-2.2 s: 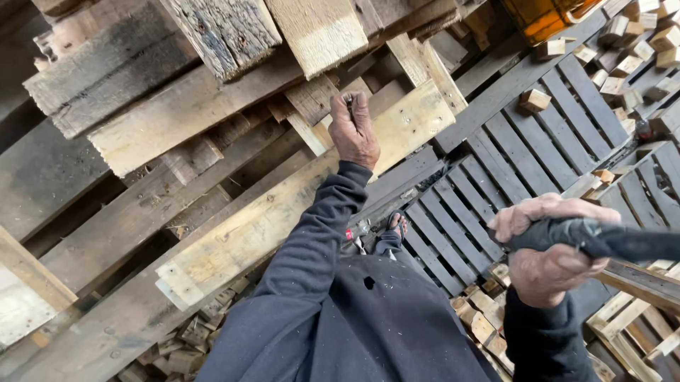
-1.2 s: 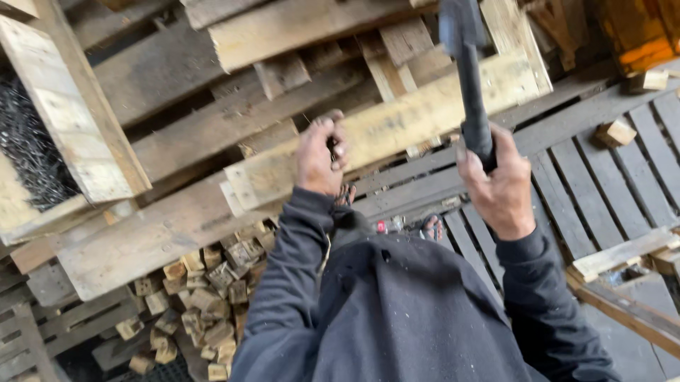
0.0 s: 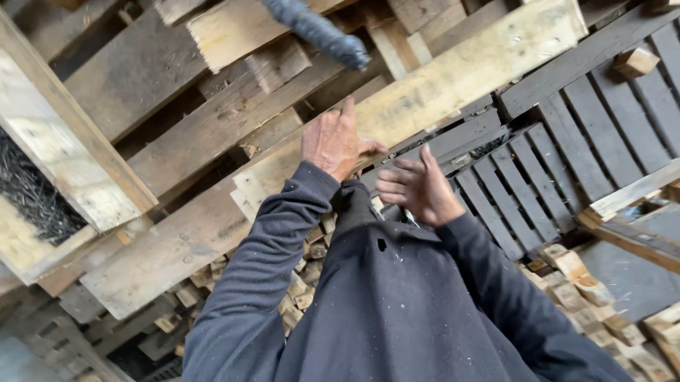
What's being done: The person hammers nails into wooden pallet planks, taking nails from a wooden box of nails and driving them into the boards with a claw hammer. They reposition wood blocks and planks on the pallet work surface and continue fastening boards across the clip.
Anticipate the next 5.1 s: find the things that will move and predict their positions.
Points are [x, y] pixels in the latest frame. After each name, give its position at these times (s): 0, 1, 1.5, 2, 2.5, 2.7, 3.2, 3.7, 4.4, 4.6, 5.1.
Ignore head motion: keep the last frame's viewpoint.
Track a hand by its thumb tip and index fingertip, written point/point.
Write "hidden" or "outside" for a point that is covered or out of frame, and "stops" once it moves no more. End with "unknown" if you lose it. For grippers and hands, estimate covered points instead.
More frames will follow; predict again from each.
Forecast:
claw hammer with black wrapped handle: [282, 8] [282, 8] [282, 8] [282, 8] [282, 8] [282, 8] [282, 8] [282, 8] outside outside [503, 167]
long pale wooden plank: [409, 106] [422, 114] [413, 101] [411, 99] [402, 107] [400, 110] [408, 109] [410, 109] stops
pale wooden block: [241, 204] [241, 204] [241, 204] [246, 189] [224, 216] [215, 228] stops
left hand: [387, 149]/[346, 101] [384, 157]/[342, 104] [377, 132]/[336, 89] [275, 210]/[232, 168] [260, 199]/[210, 169] [385, 152]/[342, 89] [393, 155]/[351, 97] [394, 153]/[353, 96] [313, 105]/[325, 100] [310, 114]/[323, 115] [322, 92]/[335, 104]
right hand: [427, 143]/[389, 159] [427, 121]/[378, 118] [429, 112]/[375, 127] [433, 108]/[381, 116] [431, 114]/[372, 135] [430, 113]/[368, 125] [426, 119]/[376, 117] [430, 111]/[377, 109] [313, 30]/outside [321, 42]/[323, 8] [476, 217]/[483, 214]

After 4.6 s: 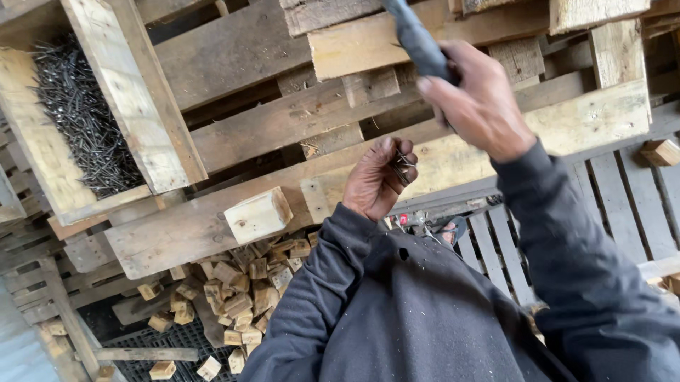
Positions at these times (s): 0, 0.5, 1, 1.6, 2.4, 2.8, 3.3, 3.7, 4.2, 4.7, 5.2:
claw hammer with black wrapped handle: [402, 13] [558, 236] [496, 240] [498, 231] [509, 229] [517, 234] [548, 247] [562, 260] [554, 252] [522, 239] [585, 242]
handful of steel nails: [401, 162] [415, 157] [448, 164] [452, 167] [439, 176] [451, 173] [441, 169] [434, 166] [426, 161] hidden hidden
left hand: [386, 141]/[396, 145] [405, 126]/[417, 140] [445, 132]/[454, 144] [459, 139]/[468, 145] [454, 154]/[458, 153] [478, 169]/[480, 158] [480, 178]/[484, 167] [480, 178]/[482, 170] [459, 165]/[445, 136] [442, 195]/[411, 133] [443, 197]/[411, 142]
right hand: [427, 85]/[434, 56] [509, 271]/[515, 271] [472, 285]/[478, 285] [472, 270]/[473, 269] [478, 267]/[478, 268] [484, 265]/[485, 263] [514, 286]/[508, 277] [527, 294]/[515, 287] [522, 283]/[514, 281] [499, 265]/[488, 268] [546, 260]/[526, 264]

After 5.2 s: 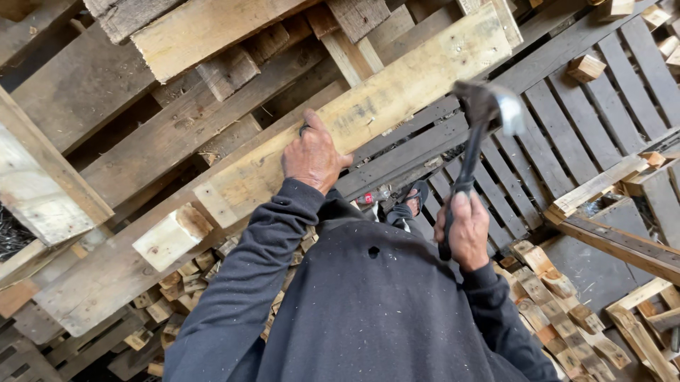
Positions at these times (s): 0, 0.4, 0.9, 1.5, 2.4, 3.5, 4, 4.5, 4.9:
claw hammer with black wrapped handle: [470, 161] [486, 138] [443, 150] [419, 163] [428, 164] [452, 152] [446, 152] [427, 157] [431, 139]
left hand: [355, 159]/[304, 112] [355, 158]/[306, 111] [351, 162]/[303, 109] [356, 153]/[305, 105] [374, 146]/[329, 97] [357, 153]/[301, 109] [359, 147]/[306, 102] [361, 149]/[303, 100] [290, 195]/[265, 192]
right hand: [459, 191]/[447, 201] [470, 179]/[459, 187] [442, 187]/[439, 195] [424, 197]/[419, 204] [451, 206]/[451, 211] [452, 190]/[452, 197] [459, 187]/[460, 196] [437, 190]/[441, 202] [440, 181]/[440, 191]

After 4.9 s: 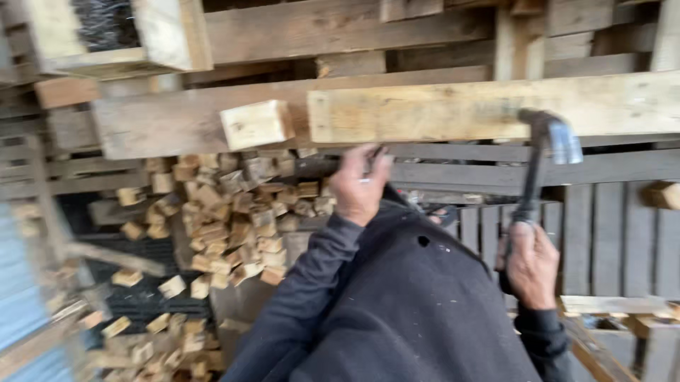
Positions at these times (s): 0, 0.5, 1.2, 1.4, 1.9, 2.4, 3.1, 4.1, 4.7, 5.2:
claw hammer with black wrapped handle: [532, 183] [524, 173] [542, 163] [537, 145] [533, 180] [478, 253] [446, 243] [498, 191] [564, 224] [678, 298]
handful of steel nails: hidden hidden [417, 173] [444, 166] [459, 206] hidden hidden [437, 118] [437, 111] [442, 89]
left hand: [381, 157]/[361, 141] [236, 128]/[244, 130] [422, 135]/[436, 131] [455, 138]/[469, 136] [453, 219]/[457, 213] [457, 99]/[444, 97] [460, 111]/[451, 104] [463, 120]/[462, 111] [456, 105]/[464, 93] [458, 74]/[451, 73]
right hand: [517, 225]/[506, 235] [512, 210]/[497, 221] [482, 214]/[495, 209] [474, 191]/[489, 181] [471, 223]/[484, 216] [451, 287]/[447, 279] [449, 248]/[437, 244] [470, 230]/[468, 229] [510, 262]/[507, 247] [555, 276]/[560, 253]

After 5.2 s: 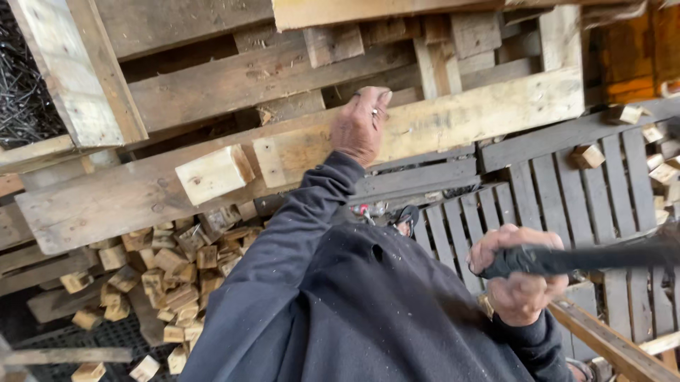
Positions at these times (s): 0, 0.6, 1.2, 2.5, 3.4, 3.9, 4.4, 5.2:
claw hammer with black wrapped handle: [600, 258] [658, 318] [595, 261] [460, 180] [391, 132] [407, 127] [327, 87] [258, 53]
pale wooden block: [214, 174] [214, 174] [214, 174] [214, 174] [238, 165] [265, 153] [253, 149] [257, 151]
left hand: [385, 97]/[380, 97] [375, 92]/[357, 119] [375, 89]/[360, 117] [377, 86]/[365, 111] [236, 191]/[209, 153] [273, 174]/[253, 128] [273, 160]/[244, 147] [279, 178]/[236, 143]
right hand: [507, 262]/[506, 240] [588, 301]/[538, 254] [540, 237]/[516, 231] [456, 215]/[454, 222] [371, 180]/[375, 165] [380, 178]/[385, 172] [351, 129]/[361, 97] [293, 170]/[263, 117]

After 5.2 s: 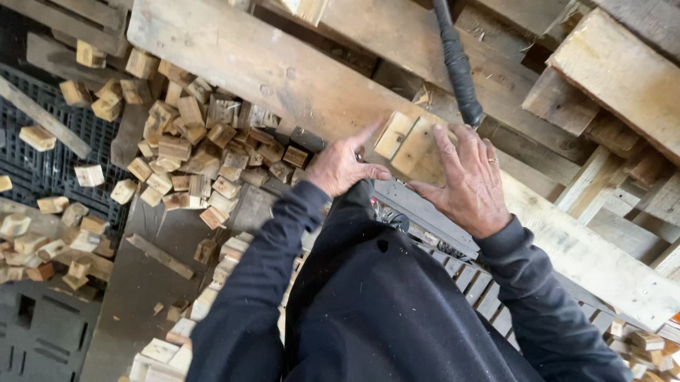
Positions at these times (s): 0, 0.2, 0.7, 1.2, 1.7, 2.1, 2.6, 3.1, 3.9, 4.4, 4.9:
long pale wooden plank: [531, 221] [534, 219] [534, 212] [528, 211] [527, 217] [518, 227] [534, 234] [538, 247] [537, 238] [529, 238] [529, 238]
pale wooden block: [394, 136] [394, 132] [404, 133] [414, 138] [406, 139] [396, 143] hidden hidden hidden hidden hidden
left hand: [392, 174]/[382, 113] [376, 160]/[389, 103] [392, 160]/[408, 109] [404, 165]/[422, 117] [398, 171]/[417, 120] [386, 179]/[392, 123] [387, 163]/[412, 95] [382, 161]/[412, 108] [400, 151]/[391, 143] [401, 150]/[397, 142] [395, 148]/[387, 138]
right hand: [415, 182]/[440, 123] [413, 185]/[440, 115] [414, 186]/[432, 118] [416, 184]/[433, 116] [417, 188]/[433, 119] [411, 217]/[435, 159] [407, 186]/[428, 166] [415, 175]/[399, 159] [418, 173]/[398, 156] [415, 174]/[395, 155] [403, 180]/[416, 157]

